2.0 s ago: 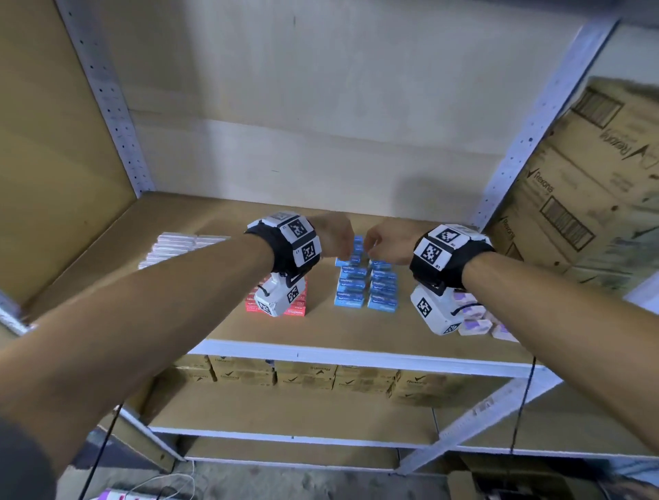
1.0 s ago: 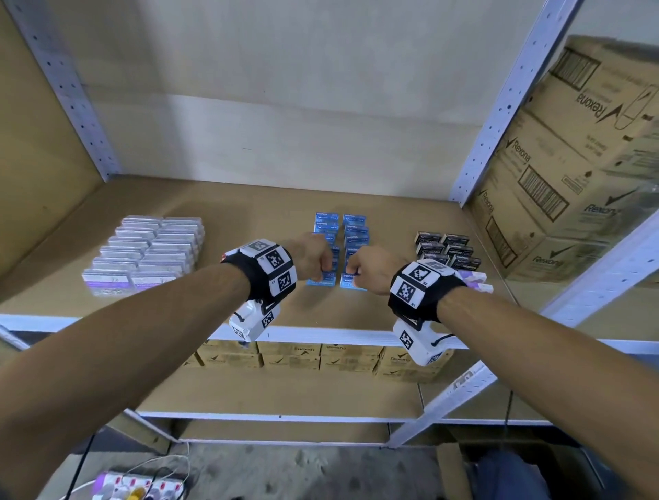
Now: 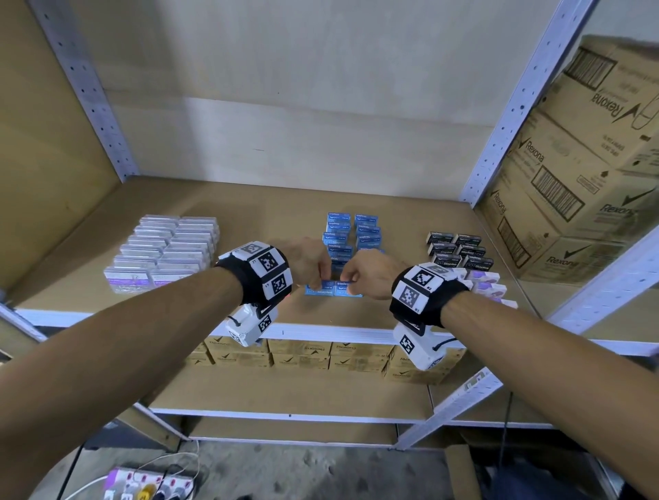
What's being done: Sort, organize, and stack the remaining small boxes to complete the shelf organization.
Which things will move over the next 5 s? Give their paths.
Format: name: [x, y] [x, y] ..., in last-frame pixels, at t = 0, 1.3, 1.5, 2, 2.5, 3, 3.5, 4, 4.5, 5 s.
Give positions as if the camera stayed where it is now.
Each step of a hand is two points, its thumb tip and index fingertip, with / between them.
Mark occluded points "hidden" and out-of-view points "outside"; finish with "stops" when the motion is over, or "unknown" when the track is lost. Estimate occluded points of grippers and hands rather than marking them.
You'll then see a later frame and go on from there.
blue staples box: [338, 265] [339, 265] [338, 264] [330, 269] [320, 278] stops
blue staples box: hidden [369, 266] [369, 266] [360, 270] [349, 279] stops
left hand: [317, 284]/[327, 280] [340, 257]/[342, 252] [337, 258]/[338, 253] [328, 266]/[330, 262] [324, 271]/[325, 264] [323, 274]/[326, 275] [325, 272]/[326, 275] [324, 273]/[328, 276] [322, 246]/[322, 255] [343, 235]/[344, 240]
right hand: [351, 286]/[345, 283] [364, 255]/[362, 256] [368, 250]/[370, 257] [360, 257]/[363, 266] [350, 267]/[347, 269] [350, 265]/[351, 274] [348, 266]/[356, 274] [346, 268]/[348, 279] [358, 247]/[358, 258] [377, 238]/[374, 243]

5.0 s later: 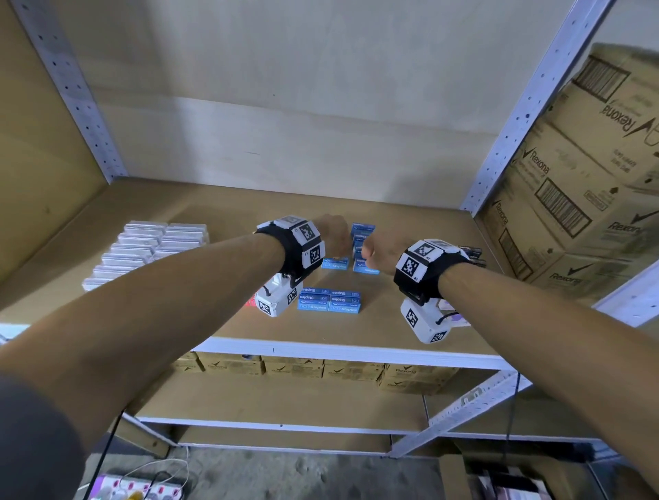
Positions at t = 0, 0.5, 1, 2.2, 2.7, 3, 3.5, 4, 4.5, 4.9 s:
blue staples box: [335, 264] [336, 264] [325, 267] [315, 288] stops
blue staples box: [366, 267] [364, 267] [355, 271] [346, 290] stops
left hand: [339, 246]/[340, 252] [341, 256]/[345, 253] [326, 257]/[331, 260] [310, 282]/[314, 286] [319, 306]/[325, 285] [316, 303]/[324, 284] [316, 304]/[325, 285] [327, 257]/[331, 246] [331, 240]/[334, 239] [335, 239]/[335, 237]
right hand: [374, 250]/[371, 255] [372, 253]/[362, 255] [362, 255]/[351, 261] [353, 279]/[343, 290] [338, 308]/[338, 296] [339, 307]/[343, 295] [340, 308]/[342, 298] [350, 264]/[353, 253] [371, 244]/[362, 238] [371, 242]/[360, 239]

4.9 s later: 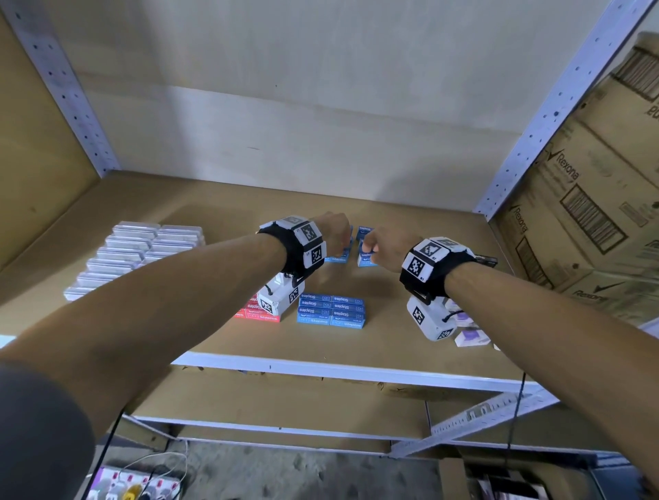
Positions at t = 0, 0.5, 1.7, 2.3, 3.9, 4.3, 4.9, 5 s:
blue staples box: [337, 257] [333, 259] [317, 289] stops
blue staples box: [368, 260] [366, 262] [348, 292] stops
left hand: [339, 245]/[339, 243] [337, 249]/[337, 244] [323, 281]/[325, 279] [324, 286]/[322, 285] [346, 232]/[342, 229] [343, 233]/[342, 235] [339, 234]/[341, 236] [336, 238]/[339, 238]
right hand: [378, 250]/[366, 245] [376, 254]/[365, 255] [356, 280]/[344, 288] [353, 281]/[343, 292] [379, 237]/[375, 236] [375, 238]/[371, 238] stops

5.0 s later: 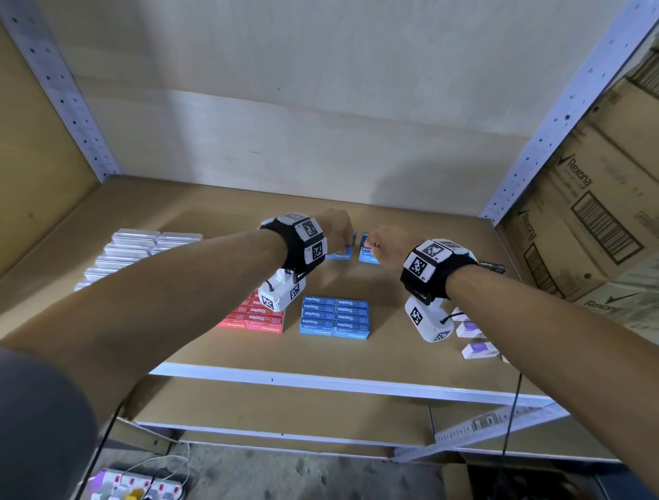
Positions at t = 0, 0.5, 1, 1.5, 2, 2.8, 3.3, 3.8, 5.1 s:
blue staples box: [340, 254] [321, 283] [320, 292] stops
blue staples box: [369, 256] [356, 284] [350, 295] stops
blue staples box: [342, 240] [342, 240] [342, 240] [342, 240] [342, 240] [342, 240] [347, 239] [347, 241] [322, 280]
blue staples box: [366, 238] [366, 238] [366, 238] [366, 238] [366, 238] [366, 238] [372, 241] [367, 242] [352, 281]
left hand: [340, 245]/[343, 245] [321, 278]/[325, 272] [326, 292]/[327, 289] [324, 287]/[324, 291] [324, 289]/[324, 291] [337, 231]/[337, 232] [345, 231]/[348, 233] [347, 232]/[346, 236] [326, 268]/[326, 269]
right hand: [380, 244]/[373, 247] [364, 271]/[354, 276] [357, 285]/[345, 292] [356, 284]/[344, 295] [356, 285]/[345, 296] [382, 236]/[388, 249] [381, 227]/[381, 238] [375, 230]/[362, 237] [359, 267]/[354, 281]

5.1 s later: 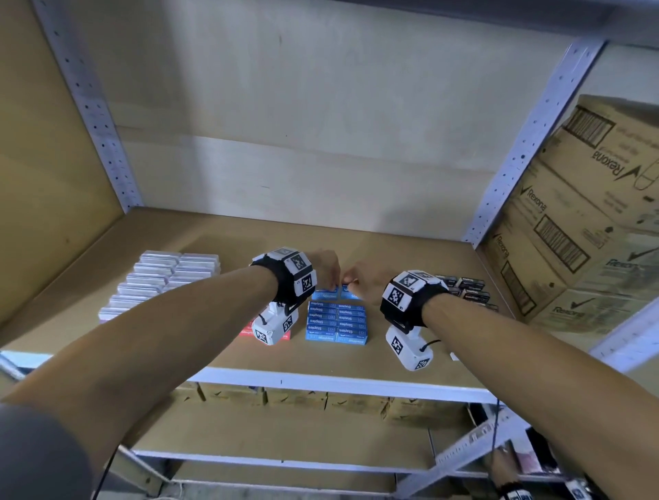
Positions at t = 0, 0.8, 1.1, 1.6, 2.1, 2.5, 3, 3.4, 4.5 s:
small white and purple box: [467, 353] [467, 353] [467, 353] [467, 353] [467, 353] [467, 353] [467, 354] [467, 353] [409, 323]
small white and purple box: hidden hidden hidden hidden hidden hidden [502, 357] [498, 357] [449, 328]
left hand: [328, 282]/[328, 285] [326, 295]/[325, 297] [323, 295]/[327, 300] [326, 295]/[327, 296] [358, 273]/[360, 283] [426, 299]/[429, 303] [482, 348]/[478, 344] [477, 350]/[473, 346] [412, 317]/[419, 315]
right hand: [357, 280]/[352, 294] [350, 293]/[350, 306] [353, 293]/[353, 308] [352, 291]/[351, 308] [379, 275]/[373, 282] [459, 301]/[453, 304] [513, 350]/[500, 342] [511, 356]/[495, 351] [460, 326]/[444, 322]

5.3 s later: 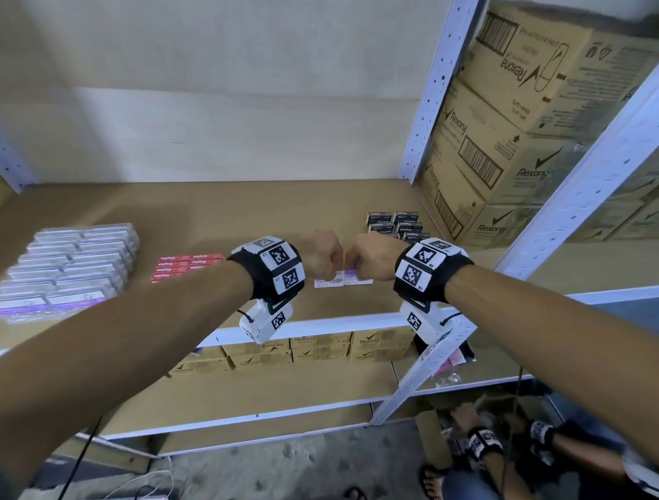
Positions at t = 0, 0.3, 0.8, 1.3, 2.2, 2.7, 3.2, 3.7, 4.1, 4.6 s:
small white and purple box: [394, 266] [394, 266] [394, 266] [394, 266] [394, 266] [396, 266] [395, 261] [345, 252] [324, 265] [327, 267]
small white and purple box: hidden hidden hidden hidden [424, 264] [421, 262] [419, 259] [376, 246] [353, 260] [353, 263]
left hand: [329, 271]/[339, 269] [329, 270]/[339, 269] [328, 270]/[339, 269] [329, 269]/[339, 267] [399, 255]/[400, 251] [400, 259]/[399, 256] [393, 250]/[390, 254] [343, 241]/[347, 240] [320, 261]/[325, 257] [329, 260]/[333, 263]
right hand: [365, 270]/[349, 272] [365, 271]/[351, 273] [364, 269]/[349, 275] [366, 270]/[355, 274] [438, 252]/[426, 247] [433, 257]/[417, 254] [431, 252]/[415, 252] [382, 238]/[371, 238] [356, 249]/[347, 250] [354, 252]/[345, 264]

